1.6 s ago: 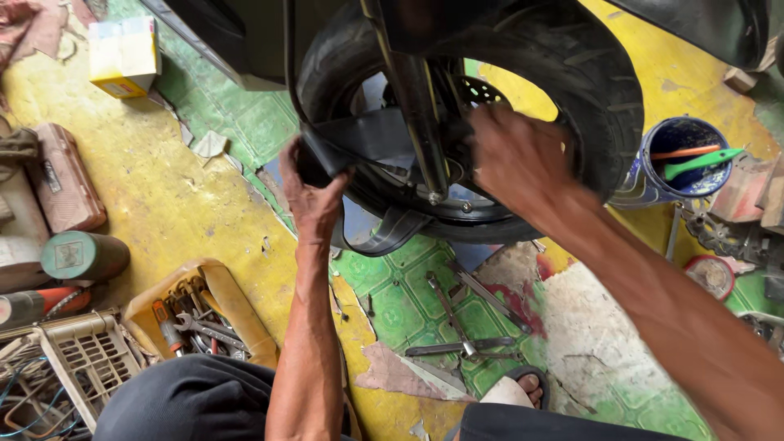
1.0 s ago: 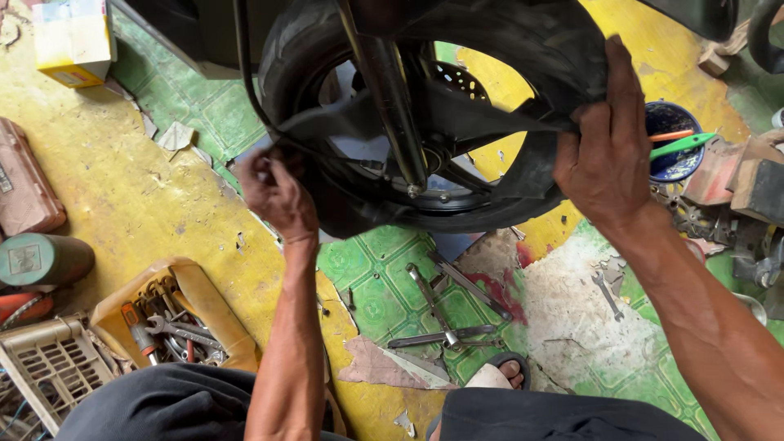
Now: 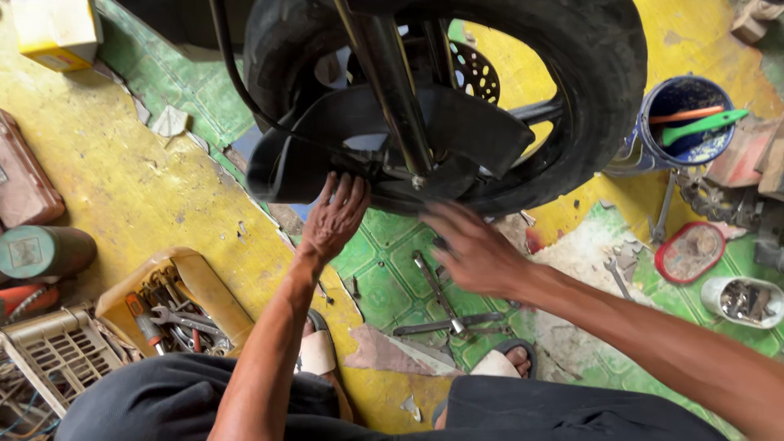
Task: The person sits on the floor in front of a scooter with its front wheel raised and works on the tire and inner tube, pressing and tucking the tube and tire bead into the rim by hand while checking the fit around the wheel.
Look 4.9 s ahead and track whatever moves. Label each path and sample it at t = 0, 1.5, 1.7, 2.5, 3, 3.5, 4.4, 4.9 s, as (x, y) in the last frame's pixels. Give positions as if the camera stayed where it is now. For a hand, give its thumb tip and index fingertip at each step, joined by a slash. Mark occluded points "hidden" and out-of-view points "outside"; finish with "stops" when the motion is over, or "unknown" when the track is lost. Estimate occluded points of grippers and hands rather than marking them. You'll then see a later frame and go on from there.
black rubber inner tube: (441, 119) (453, 119) (456, 120) (454, 114) (453, 123) (461, 129) (470, 127) (469, 124)
scooter wheel with black tire: (443, 88) (449, 86) (451, 88) (456, 84) (456, 88) (459, 93) stops
left hand: (357, 207)/(366, 179) (361, 210)/(373, 200) (358, 207)/(371, 196) (367, 221)/(387, 201) (371, 210)/(368, 185) (366, 201)/(380, 182) (391, 207)/(401, 193) (390, 211)/(404, 197)
right hand: (438, 250)/(429, 212) (425, 215)/(421, 201) (437, 207)/(425, 195) (424, 193)/(414, 185) (423, 192)/(413, 181) (436, 234)/(429, 200) (436, 229)/(432, 207) (438, 214)/(424, 186)

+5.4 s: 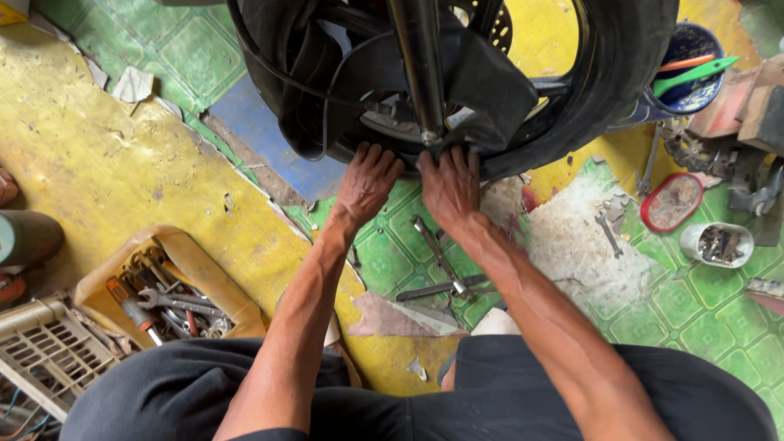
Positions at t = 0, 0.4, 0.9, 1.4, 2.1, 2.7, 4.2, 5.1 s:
black rubber inner tube: (470, 71) (468, 70) (469, 82) (479, 59) (472, 95) (490, 82) (484, 83) (478, 84)
left hand: (384, 179)/(397, 163) (381, 174)/(392, 157) (364, 163)/(373, 155) (356, 158)/(369, 144) (352, 160)/(362, 142) (359, 162)/(371, 149) (362, 168)/(371, 162) (383, 186)/(393, 161)
right hand: (422, 164)/(428, 164) (418, 166)/(424, 167) (453, 204)/(472, 193) (525, 71)/(535, 49) (435, 195)/(438, 165) (439, 213)/(448, 186) (428, 167)/(427, 157) (427, 169)/(426, 155)

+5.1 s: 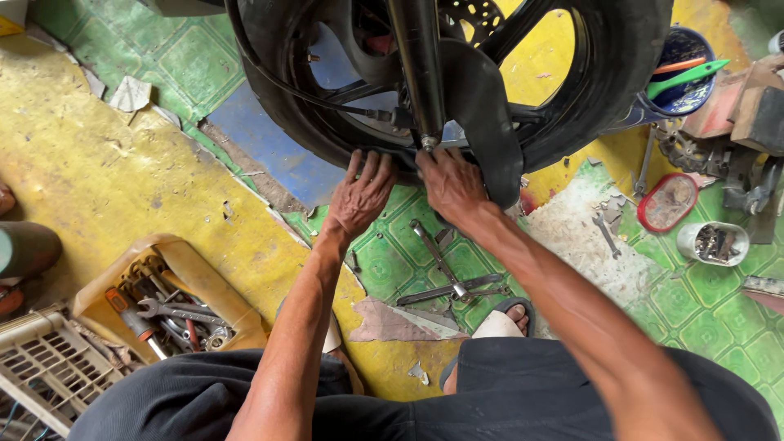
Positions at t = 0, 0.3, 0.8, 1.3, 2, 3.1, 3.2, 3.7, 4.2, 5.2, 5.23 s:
black rubber inner tube: (475, 88) (477, 88) (475, 92) (480, 87) (481, 92) (482, 89) (486, 71) (490, 52) (483, 50) (473, 55) (473, 53)
scooter wheel with black tire: (453, 51) (454, 52) (449, 54) (454, 51) (456, 58) (451, 55) (450, 55) (451, 42) (443, 45) (432, 49) (431, 47)
left hand: (382, 191)/(393, 165) (402, 192)/(412, 164) (407, 189)/(414, 173) (387, 186)/(400, 169) (391, 185)/(400, 170) (299, 139)/(320, 129) (292, 132)/(311, 123) (307, 145)/(317, 126) (322, 146)/(329, 128) (343, 164)/(339, 156) (343, 164)/(340, 157)
right hand: (426, 173)/(425, 159) (454, 175)/(449, 158) (450, 171)/(444, 161) (432, 171)/(430, 168) (437, 177)/(427, 168) (427, 197)/(416, 178) (432, 179)/(423, 160) (404, 172)/(394, 152) (353, 190)/(358, 149) (368, 183)/(375, 168) (368, 184)/(375, 169)

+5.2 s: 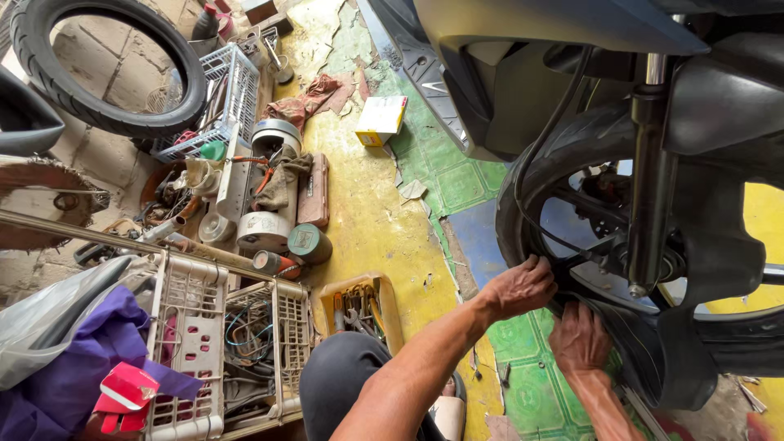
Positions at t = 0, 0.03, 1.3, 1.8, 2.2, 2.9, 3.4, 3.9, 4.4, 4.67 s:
black rubber inner tube: (717, 251) (717, 249) (724, 267) (723, 272) (726, 270) (745, 259) (747, 261) (745, 261) (745, 262) (753, 264)
scooter wheel with black tire: (668, 233) (668, 231) (689, 235) (690, 236) (687, 238) (691, 232) (687, 232) (686, 233) (688, 236) (693, 240)
left hand: (541, 291)/(541, 284) (542, 291)/(541, 285) (541, 302)/(549, 291) (549, 302)/(549, 295) (559, 313)/(558, 306) (515, 262)/(520, 254) (539, 300)/(552, 288) (548, 300)/(554, 294) (545, 303)/(548, 298) (545, 301)/(556, 290)
right hand: (555, 319)/(569, 309) (556, 319)/(569, 310) (569, 325)/(581, 306) (581, 311)/(584, 316) (588, 319)/(592, 320) (609, 317)/(603, 299) (594, 305)/(591, 295) (587, 300)/(584, 292) (575, 301)/(571, 296) (577, 299)/(573, 297)

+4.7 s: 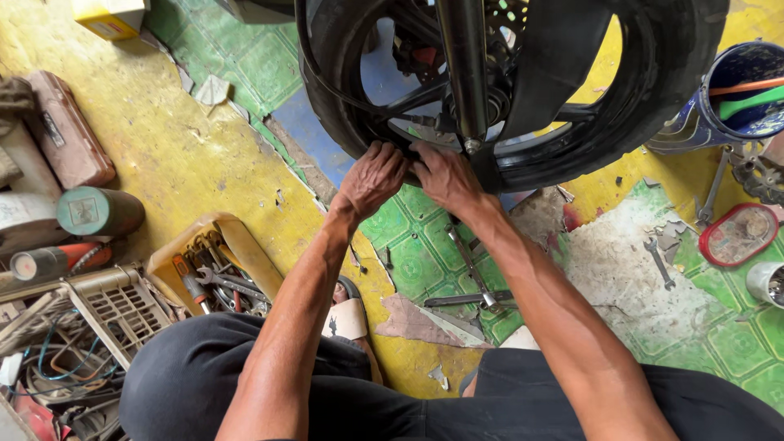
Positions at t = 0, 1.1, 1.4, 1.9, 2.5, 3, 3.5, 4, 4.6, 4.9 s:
black rubber inner tube: (549, 74) (546, 79) (568, 81) (571, 89) (569, 94) (570, 96) (552, 91) (548, 95) stops
left hand: (392, 174)/(399, 159) (401, 173)/(402, 169) (370, 152)/(373, 143) (360, 138)/(357, 132) (379, 174)/(393, 147) (381, 174)/(401, 148) (398, 184)/(408, 167) (407, 182)/(414, 168) (400, 178)/(402, 164) (399, 178)/(397, 158)
right hand: (420, 160)/(417, 160) (415, 157)/(412, 151) (446, 222)/(452, 183) (441, 181)/(433, 150) (418, 204)/(431, 161) (421, 182)/(431, 157) (431, 195)/(439, 178) (445, 194)/(437, 174) (433, 198)/(436, 182) (432, 194)/(435, 159)

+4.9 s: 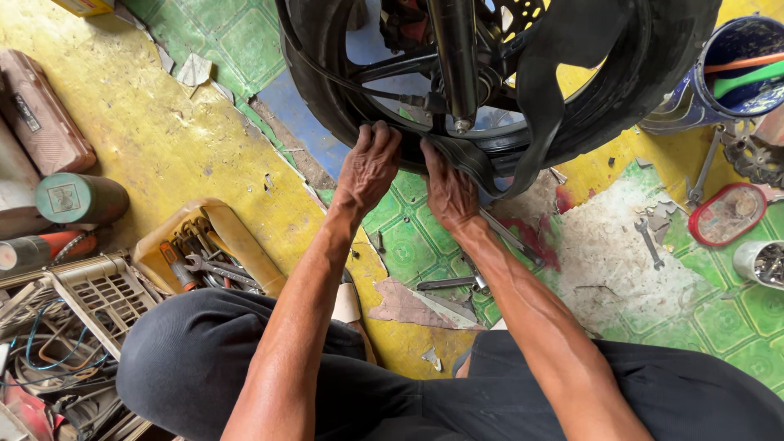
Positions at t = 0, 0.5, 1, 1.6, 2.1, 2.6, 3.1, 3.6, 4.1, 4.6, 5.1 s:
black rubber inner tube: (539, 76) (541, 79) (543, 79) (552, 82) (547, 81) (548, 90) (543, 90) (537, 80) (540, 87) (545, 84) (552, 74)
left hand: (390, 159)/(388, 139) (386, 158)/(386, 137) (394, 155)/(386, 154) (400, 166)/(395, 158) (400, 161)/(397, 154) (397, 160)/(400, 150) (370, 142)/(372, 143) (357, 136)/(357, 137) (359, 144)/(368, 141) (360, 141)/(370, 134) (398, 170)/(412, 147)
right hand: (424, 175)/(427, 139) (416, 167)/(425, 146) (422, 166)/(431, 149) (426, 171)/(440, 167) (444, 180)/(447, 153) (450, 176)/(440, 153) (414, 176)/(415, 146) (420, 174)/(424, 136) (433, 167)/(428, 154) (427, 176)/(427, 154) (429, 172)/(425, 141)

